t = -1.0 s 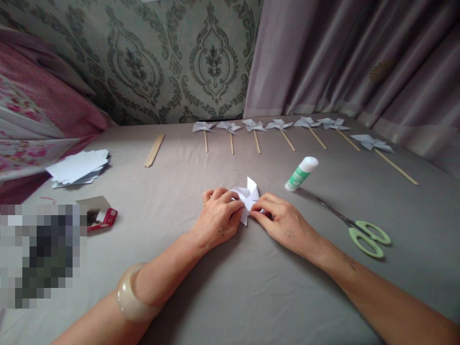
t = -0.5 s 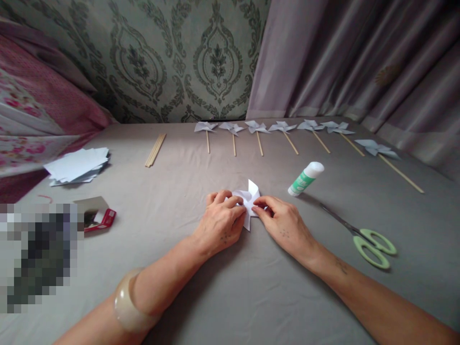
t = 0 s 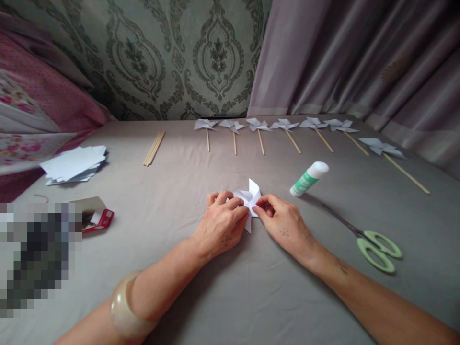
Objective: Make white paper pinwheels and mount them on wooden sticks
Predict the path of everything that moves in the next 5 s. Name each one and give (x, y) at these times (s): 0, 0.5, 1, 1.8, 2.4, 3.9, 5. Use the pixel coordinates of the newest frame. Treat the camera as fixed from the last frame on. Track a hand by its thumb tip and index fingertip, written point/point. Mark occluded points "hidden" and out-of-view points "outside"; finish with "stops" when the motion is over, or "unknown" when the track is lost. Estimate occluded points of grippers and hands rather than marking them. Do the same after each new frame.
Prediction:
left hand: (248, 215)/(249, 217) (247, 216)/(249, 219) (249, 216)/(250, 218) (251, 217)/(252, 216) (252, 218)/(249, 219) (228, 197)/(235, 190) (243, 193)/(238, 191)
right hand: (256, 207)/(256, 208) (256, 205)/(255, 208) (255, 204)/(255, 206) (254, 206)/(248, 206) (255, 207)/(250, 211) (259, 205)/(248, 208) (276, 182)/(273, 172)

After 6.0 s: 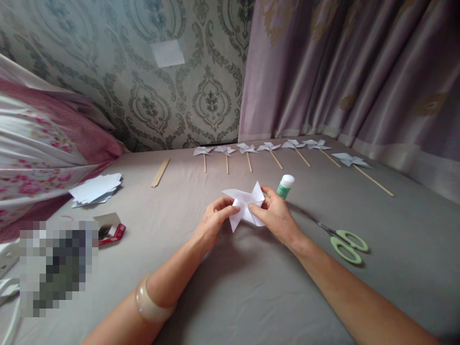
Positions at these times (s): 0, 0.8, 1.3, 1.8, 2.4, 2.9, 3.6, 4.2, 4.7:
white paper pinwheel: (244, 205) (243, 209) (242, 209) (239, 208) (209, 197) (231, 212) stops
left hand: (239, 209)/(240, 206) (242, 211)/(241, 211) (241, 212)/(241, 211) (237, 210)/(237, 208) (204, 200)/(204, 201) (231, 209)/(223, 216) (84, 264)/(85, 273) (87, 247)/(95, 245) (99, 238)/(104, 231)
right hand: (247, 204)/(253, 187) (244, 207)/(249, 190) (243, 207)/(248, 190) (245, 199)/(250, 188) (246, 199)/(250, 196) (252, 192)/(254, 192) (252, 197)/(259, 216) (250, 208)/(260, 226) (252, 209)/(261, 227)

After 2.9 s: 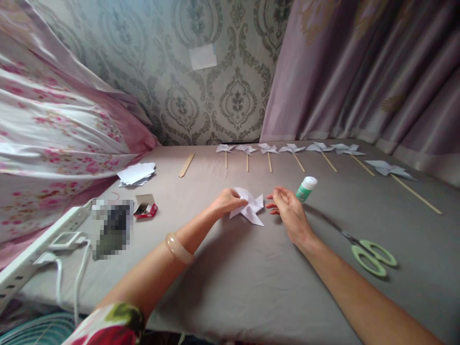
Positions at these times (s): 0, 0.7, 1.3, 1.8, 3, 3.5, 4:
small red cardboard box of pins: (146, 209) (146, 209) (146, 209) (146, 211) hidden hidden (170, 182)
left hand: (249, 203)/(241, 208) (132, 227)/(132, 235) (132, 216)/(137, 217) (139, 212)/(142, 207) unknown
right hand: (273, 188)/(274, 189) (272, 193)/(276, 212) (269, 203)/(277, 222) (270, 204)/(277, 223) (269, 202)/(275, 221) (269, 197)/(274, 217) (269, 197)/(274, 217)

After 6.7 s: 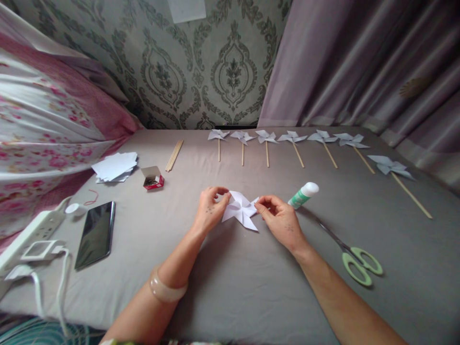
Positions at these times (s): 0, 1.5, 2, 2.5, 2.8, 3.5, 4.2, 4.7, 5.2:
white paper pinwheel: (241, 209) (250, 204) stops
left hand: (231, 195)/(231, 195) (244, 200)/(236, 201) (245, 201)/(244, 199) (246, 201)/(245, 200) (247, 203)/(246, 201) (249, 206)/(250, 203) (251, 208)/(251, 202) (248, 204)/(247, 200) (250, 205)/(251, 204)

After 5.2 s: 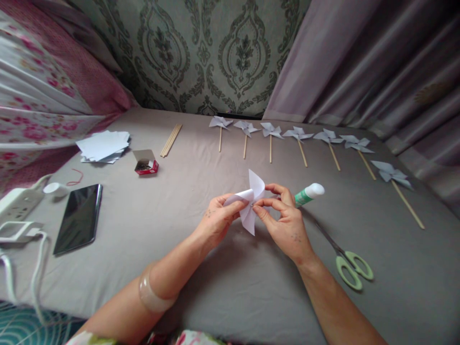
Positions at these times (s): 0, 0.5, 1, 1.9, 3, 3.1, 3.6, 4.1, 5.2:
white paper pinwheel: (251, 201) (253, 200) (253, 200) (255, 203) (248, 208) (249, 208) (249, 211) stops
left hand: (251, 202)/(251, 200) (254, 207)/(253, 202) (255, 210)/(253, 201) (255, 211)/(253, 204) (250, 211)/(250, 207) (250, 212)/(250, 209) (250, 212)/(249, 212) stops
right hand: (255, 206)/(254, 207) (257, 205)/(255, 207) (256, 205)/(254, 207) (255, 207)/(253, 203) (251, 208)/(247, 206) (250, 208)/(247, 206) (248, 208)/(244, 210) stops

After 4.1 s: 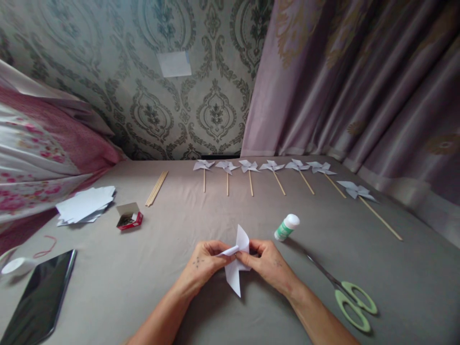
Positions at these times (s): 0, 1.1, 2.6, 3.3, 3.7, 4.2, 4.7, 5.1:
white paper pinwheel: (236, 257) (238, 256) (239, 253) (239, 249) (239, 249) (243, 243) (238, 249) (238, 251)
left hand: (238, 257)/(237, 259) (238, 260)/(237, 257) (237, 257)/(235, 250) (234, 243)/(233, 253) (238, 250)/(238, 249) (194, 218)/(196, 234) (170, 203)/(174, 196) (175, 194)/(169, 189)
right hand: (234, 253)/(233, 256) (237, 254)/(236, 254) (246, 250)/(242, 246) (239, 247)/(238, 251) (238, 249)/(236, 246) (242, 246)/(241, 241) (237, 252)/(237, 246) (237, 251)/(234, 248)

